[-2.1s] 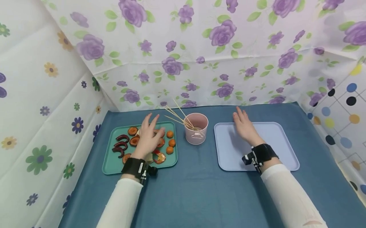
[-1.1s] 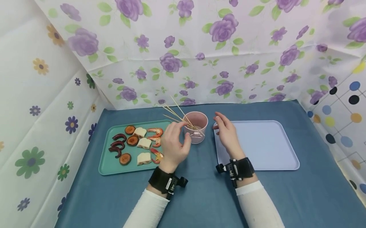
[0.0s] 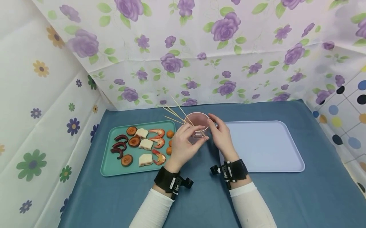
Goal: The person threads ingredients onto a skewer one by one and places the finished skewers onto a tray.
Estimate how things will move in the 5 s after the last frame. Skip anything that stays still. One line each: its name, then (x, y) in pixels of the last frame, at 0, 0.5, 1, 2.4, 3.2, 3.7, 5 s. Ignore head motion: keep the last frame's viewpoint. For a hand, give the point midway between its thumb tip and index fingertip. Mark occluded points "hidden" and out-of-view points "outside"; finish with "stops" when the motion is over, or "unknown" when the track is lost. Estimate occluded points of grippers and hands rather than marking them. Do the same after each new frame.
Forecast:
wooden skewer: hidden hidden hidden hidden (182, 132) (194, 137) (211, 128)
left hand: (203, 132) (204, 132) (203, 132) (198, 132) (181, 134) (191, 137) (175, 140)
right hand: (206, 116) (206, 116) (210, 117) (204, 118) (214, 114) (208, 136) (225, 150)

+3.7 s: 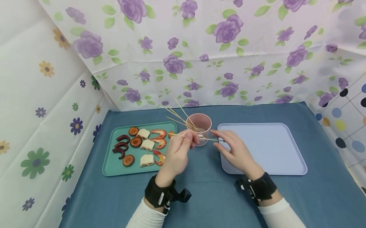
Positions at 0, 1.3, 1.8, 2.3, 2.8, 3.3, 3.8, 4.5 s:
wooden skewer: (196, 137) (212, 129) (214, 129) (215, 127) (215, 127) (212, 129) (207, 138) (203, 141)
orange meatball: (171, 151) (171, 151) (171, 151) (171, 151) (170, 153) (176, 141) (173, 129) (175, 128)
left hand: (193, 137) (176, 141) (172, 148) (172, 150) (171, 153) (182, 139) (173, 123) (175, 123)
right hand: (210, 137) (227, 151) (229, 151) (229, 150) (228, 150) (231, 150) (233, 154) (228, 156)

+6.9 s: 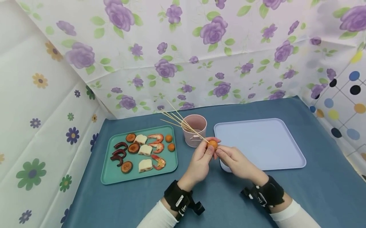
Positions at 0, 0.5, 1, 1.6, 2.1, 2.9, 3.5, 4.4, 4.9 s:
orange meatball: (213, 145) (211, 145) (212, 144) (218, 141) (222, 145) (223, 145) (221, 147) (220, 148) (219, 150)
orange meatball: (171, 148) (171, 148) (171, 148) (171, 148) (171, 148) (171, 148) (170, 147) (172, 147) (166, 140)
left hand: (213, 142) (213, 144) (213, 140) (181, 138) (168, 142) (171, 143) (173, 147) (178, 148) (171, 139)
right hand: (213, 154) (212, 154) (213, 153) (217, 149) (221, 151) (223, 151) (221, 154) (220, 155) (219, 156)

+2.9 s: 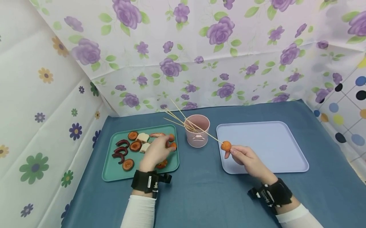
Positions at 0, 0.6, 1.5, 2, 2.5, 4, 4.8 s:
wooden skewer: (209, 135) (207, 137) (205, 139) (203, 141) (199, 146) (201, 140) (202, 142)
orange meatball: (226, 146) (224, 148) (223, 149) (221, 151) (220, 154) (220, 151) (221, 151)
orange meatball: (173, 146) (173, 147) (175, 146) (170, 139) (169, 138) (176, 129) (183, 132)
left hand: (173, 143) (175, 146) (180, 148) (174, 138) (169, 134) (177, 126) (185, 131)
right hand: (226, 153) (224, 155) (223, 156) stops

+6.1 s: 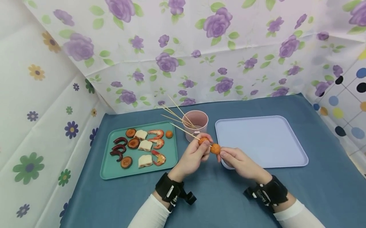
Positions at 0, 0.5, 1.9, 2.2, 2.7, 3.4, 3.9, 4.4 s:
orange meatball: (204, 142) (203, 143) (196, 140) (197, 140) (197, 140) (202, 136) stops
left hand: (207, 140) (206, 141) (203, 138) (203, 138) (203, 137) (173, 135) (167, 129) (170, 137)

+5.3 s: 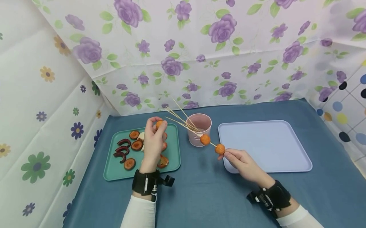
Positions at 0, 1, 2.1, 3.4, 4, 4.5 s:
orange meatball: (160, 125) (170, 126) (180, 129) (184, 130) stops
left hand: (163, 120) (168, 121) (183, 125) (188, 128) stops

